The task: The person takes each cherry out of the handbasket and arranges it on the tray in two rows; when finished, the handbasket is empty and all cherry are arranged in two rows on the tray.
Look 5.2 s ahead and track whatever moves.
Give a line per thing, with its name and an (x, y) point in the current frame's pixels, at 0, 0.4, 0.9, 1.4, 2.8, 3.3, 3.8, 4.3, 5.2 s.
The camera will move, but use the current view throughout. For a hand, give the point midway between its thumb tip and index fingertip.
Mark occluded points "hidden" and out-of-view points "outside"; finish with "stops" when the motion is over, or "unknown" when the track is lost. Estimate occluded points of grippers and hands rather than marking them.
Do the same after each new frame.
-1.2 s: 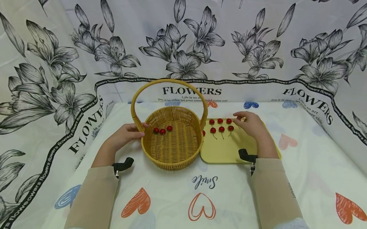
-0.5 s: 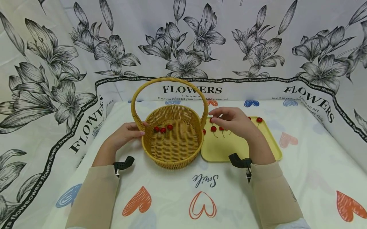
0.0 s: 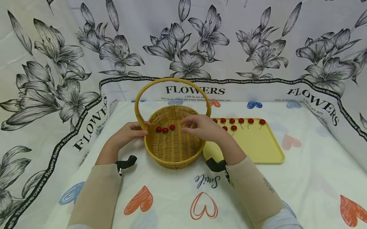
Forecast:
red cherry: (172, 127) (172, 127) hidden hidden (241, 130) stops
right hand: (177, 128) (165, 118) (164, 127) (168, 130) (239, 130) (238, 131) (242, 128) (238, 112) (177, 129)

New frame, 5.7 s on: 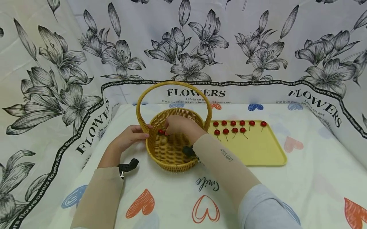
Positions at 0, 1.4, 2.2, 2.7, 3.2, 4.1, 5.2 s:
red cherry: (166, 133) (201, 132) (253, 123) (253, 130) stops
right hand: (161, 132) (197, 132) (250, 123) (251, 130) (256, 122) (189, 131) (159, 137)

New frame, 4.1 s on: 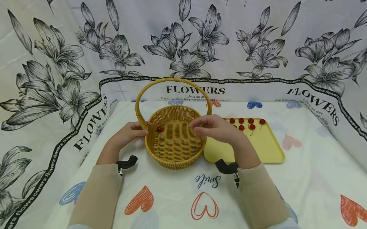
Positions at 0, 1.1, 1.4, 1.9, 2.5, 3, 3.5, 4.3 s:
red cherry: (159, 128) hidden hidden (193, 130) (245, 120) (265, 119) (264, 123) (262, 128)
right hand: (188, 128) (158, 134) (164, 133) (190, 132) (235, 122) (255, 117) (260, 123) (261, 127)

